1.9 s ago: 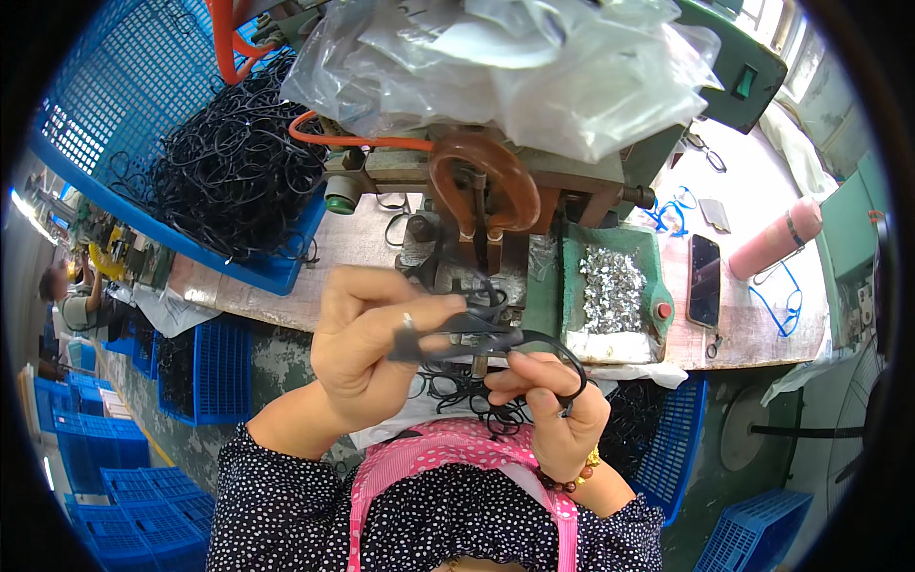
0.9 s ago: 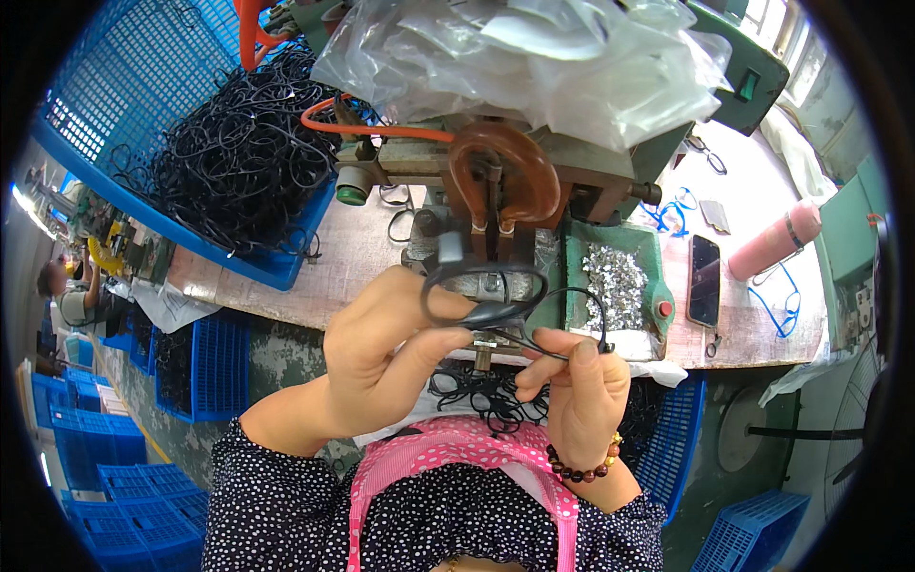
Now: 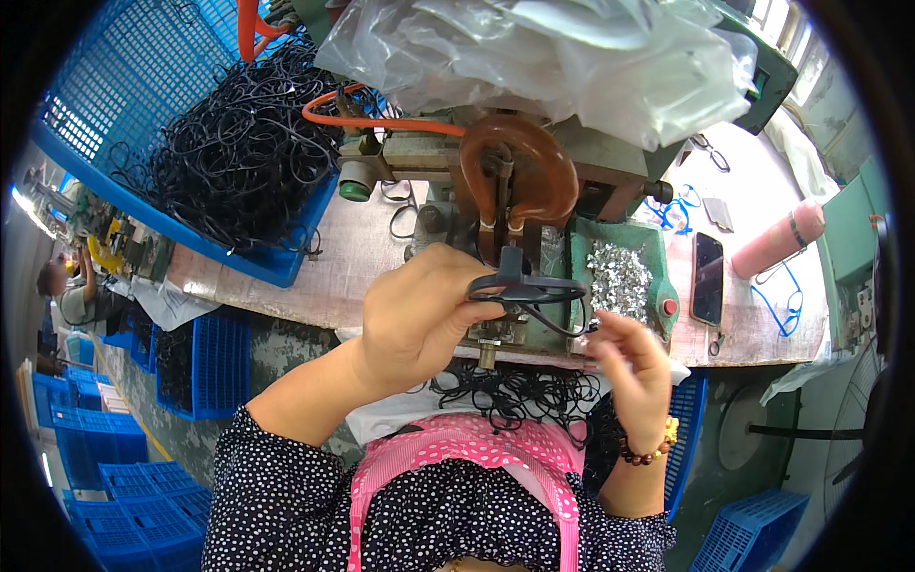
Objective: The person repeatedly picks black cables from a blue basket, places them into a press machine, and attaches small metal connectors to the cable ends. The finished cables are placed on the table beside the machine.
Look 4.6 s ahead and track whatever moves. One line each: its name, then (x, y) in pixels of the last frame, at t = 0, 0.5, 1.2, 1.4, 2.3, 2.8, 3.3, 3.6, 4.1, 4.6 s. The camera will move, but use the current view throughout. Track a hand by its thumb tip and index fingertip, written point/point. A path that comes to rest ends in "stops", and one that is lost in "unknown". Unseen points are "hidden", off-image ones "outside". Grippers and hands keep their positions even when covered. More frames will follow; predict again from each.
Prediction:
tangled black eyeglass frames: (526, 295) (517, 291) (522, 296) (524, 297) (528, 295) (521, 287) (523, 285) (518, 302) (486, 336) (495, 348)
left hand: (492, 311)/(492, 281) (485, 303)/(486, 277) (490, 310)/(485, 285) (491, 310)/(486, 286) (494, 306)/(490, 281) (474, 297)/(482, 271) (466, 298)/(468, 267) (464, 330)/(467, 302) (428, 365)/(427, 342) (452, 398)/(449, 373)
right hand: (597, 348)/(598, 318) (545, 339)/(524, 310) (601, 344)/(616, 308) (663, 281)/(658, 267) (612, 298)/(613, 286) (572, 357)/(562, 324) (593, 333)/(564, 312) (587, 337)/(559, 326) (586, 367)/(560, 361) (577, 370)/(552, 364)

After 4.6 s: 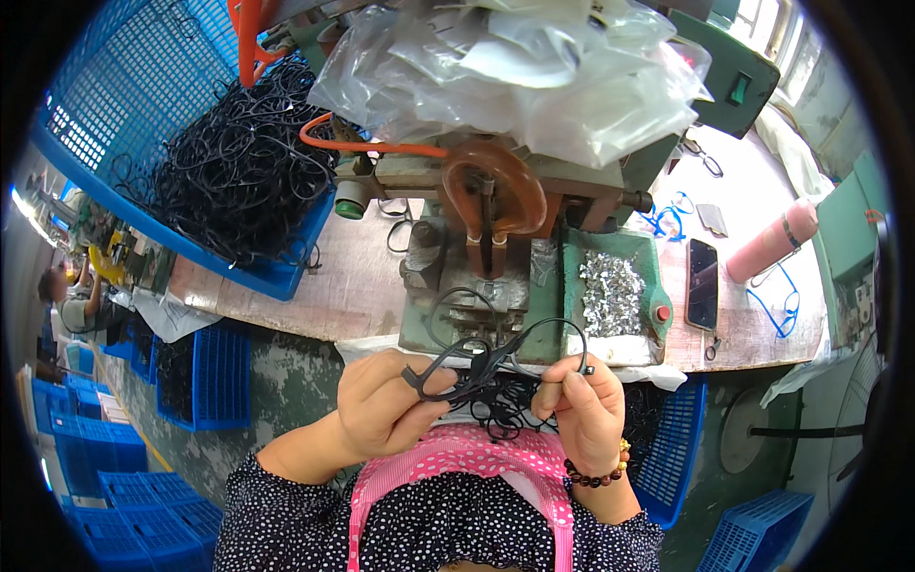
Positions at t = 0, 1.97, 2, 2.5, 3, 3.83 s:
left hand: (448, 406)/(444, 382) (475, 414)/(479, 402) (475, 414)/(479, 402) (479, 412)/(481, 399) (482, 413)/(485, 397) unknown
right hand: (570, 377)/(545, 372) (503, 411)/(488, 397) (503, 411)/(488, 397) (499, 406)/(487, 391) (501, 401)/(489, 388) (505, 395)/(492, 384)

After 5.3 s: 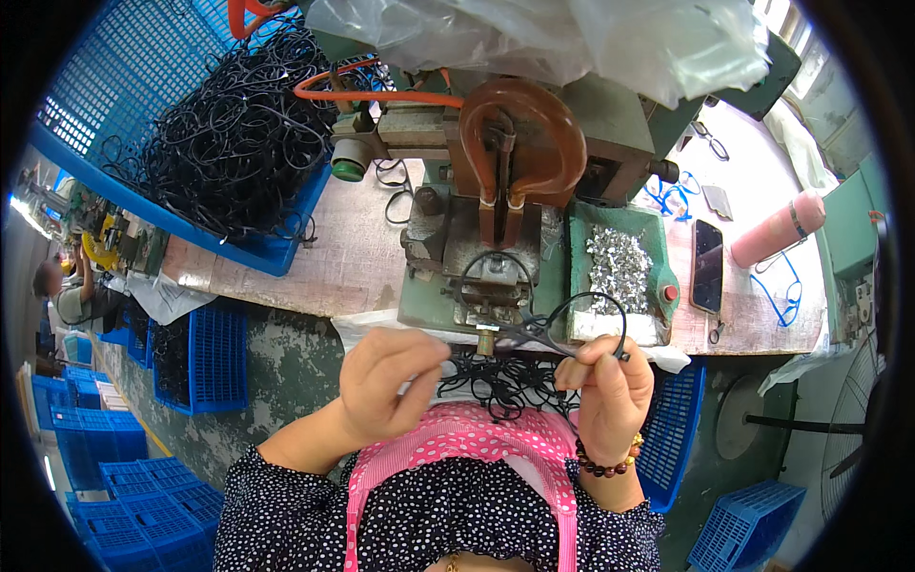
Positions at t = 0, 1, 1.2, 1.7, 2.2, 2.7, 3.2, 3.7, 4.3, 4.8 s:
tangled black eyeglass frames: (526, 326) (459, 301) (401, 297) (404, 285) (428, 282) (400, 281) (359, 287) (397, 235) (403, 196) (531, 243)
small metal hinge: hidden hidden hidden hidden (617, 269) (629, 274) (598, 281) (563, 262) (496, 255) hidden
left hand: (435, 362)/(444, 345) (425, 316)/(427, 300) (367, 309)/(365, 292) (357, 305)/(352, 285) (360, 317)/(356, 289) (342, 306)/(340, 283) (332, 297)/(333, 274) (343, 243)/(348, 209) (350, 196)/(355, 182) (458, 271)/(463, 249)
right hand: (603, 358)/(580, 355) (525, 403)/(516, 384) (610, 300)/(614, 277) (604, 289)/(611, 284) (622, 274)/(625, 272) (631, 284)/(635, 271) (605, 301)/(607, 279) (563, 277)/(572, 259) (502, 259)/(532, 205) (569, 256)/(567, 222)

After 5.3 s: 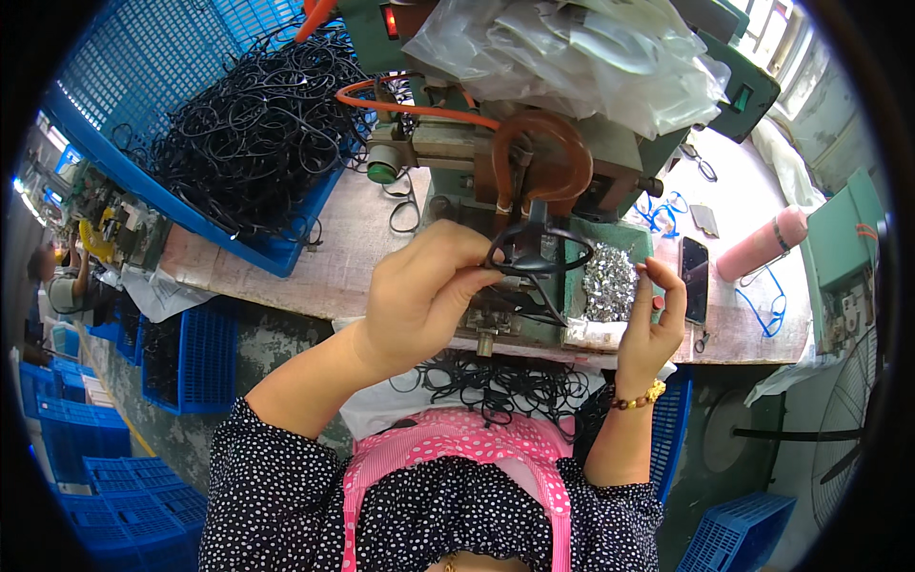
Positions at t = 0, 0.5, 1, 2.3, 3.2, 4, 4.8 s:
tangled black eyeglass frames: (536, 263) (570, 259) (559, 260) (559, 260) hidden hidden hidden
black eyeglass frame: (403, 202) (403, 202) (403, 202) (352, 249) (397, 180) (413, 207) (520, 248)
small metal hinge: hidden hidden (624, 272) (614, 275) (522, 253) (498, 258) hidden
left hand: (488, 274)/(490, 257) (499, 272)/(501, 253) (385, 250)/(387, 233) (353, 256)/(355, 254) (385, 189)/(393, 168) (404, 230)/(412, 203) (495, 265)/(497, 252)
right hand: (640, 277)/(641, 262) (607, 291)/(610, 286) (626, 282)/(628, 276) (614, 286)/(615, 276) (525, 262)/(533, 238) (504, 262)/(530, 219) (559, 277)/(567, 253)

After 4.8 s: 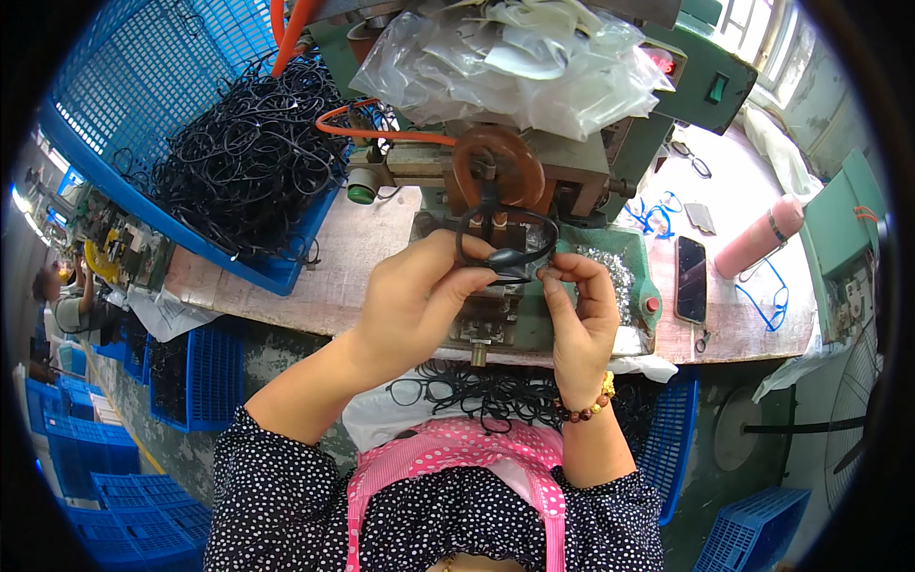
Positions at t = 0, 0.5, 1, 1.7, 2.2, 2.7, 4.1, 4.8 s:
black eyeglass frame: (505, 259) (510, 265) (505, 267) (457, 267) (511, 279) (516, 271) (561, 262) hidden
bunch of black eyeglass frames: hidden hidden hidden hidden hidden hidden (312, 106) (295, 90)
left hand: (479, 276)/(481, 263) (484, 286)/(479, 275) (480, 293)/(476, 277) (434, 279)/(444, 269) (487, 293)/(473, 281) (487, 293)/(472, 281) (332, 260)/(317, 232) (291, 108)/(302, 86)
right hand: (548, 285)/(555, 260) (553, 288)/(560, 266) (568, 287)/(577, 267) unknown

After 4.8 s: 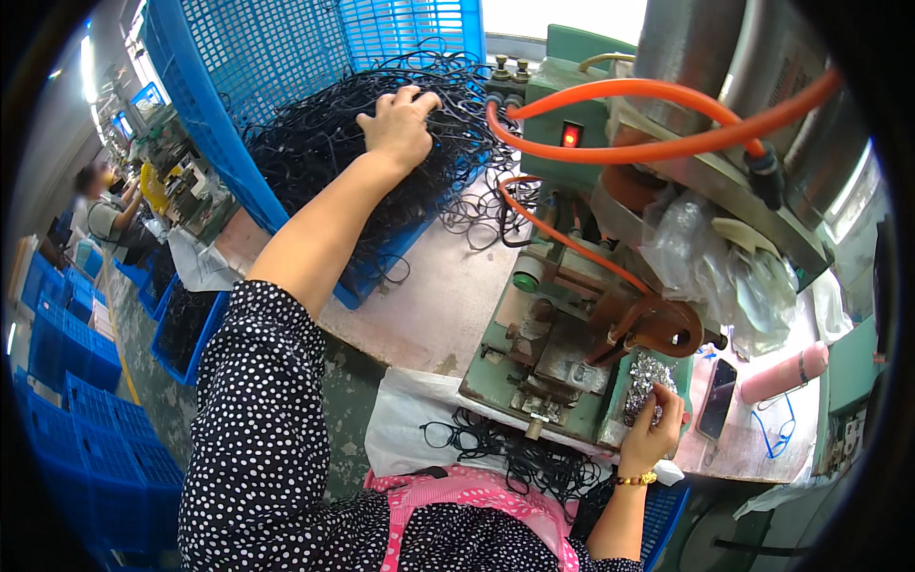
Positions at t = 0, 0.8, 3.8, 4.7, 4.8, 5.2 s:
bunch of black eyeglass frames: (429, 114) (486, 198) (442, 247) (425, 260) stops
left hand: (417, 129)/(434, 111) (486, 246)/(509, 234) (423, 206)/(427, 185) (265, 413)/(273, 412) (306, 415)/(317, 419) (420, 451)/(430, 444)
right hand: (655, 396)/(657, 388) (660, 398)/(663, 389) (666, 396)/(668, 385) (698, 372)/(698, 361) (699, 370)/(699, 360) (684, 383)/(685, 371)

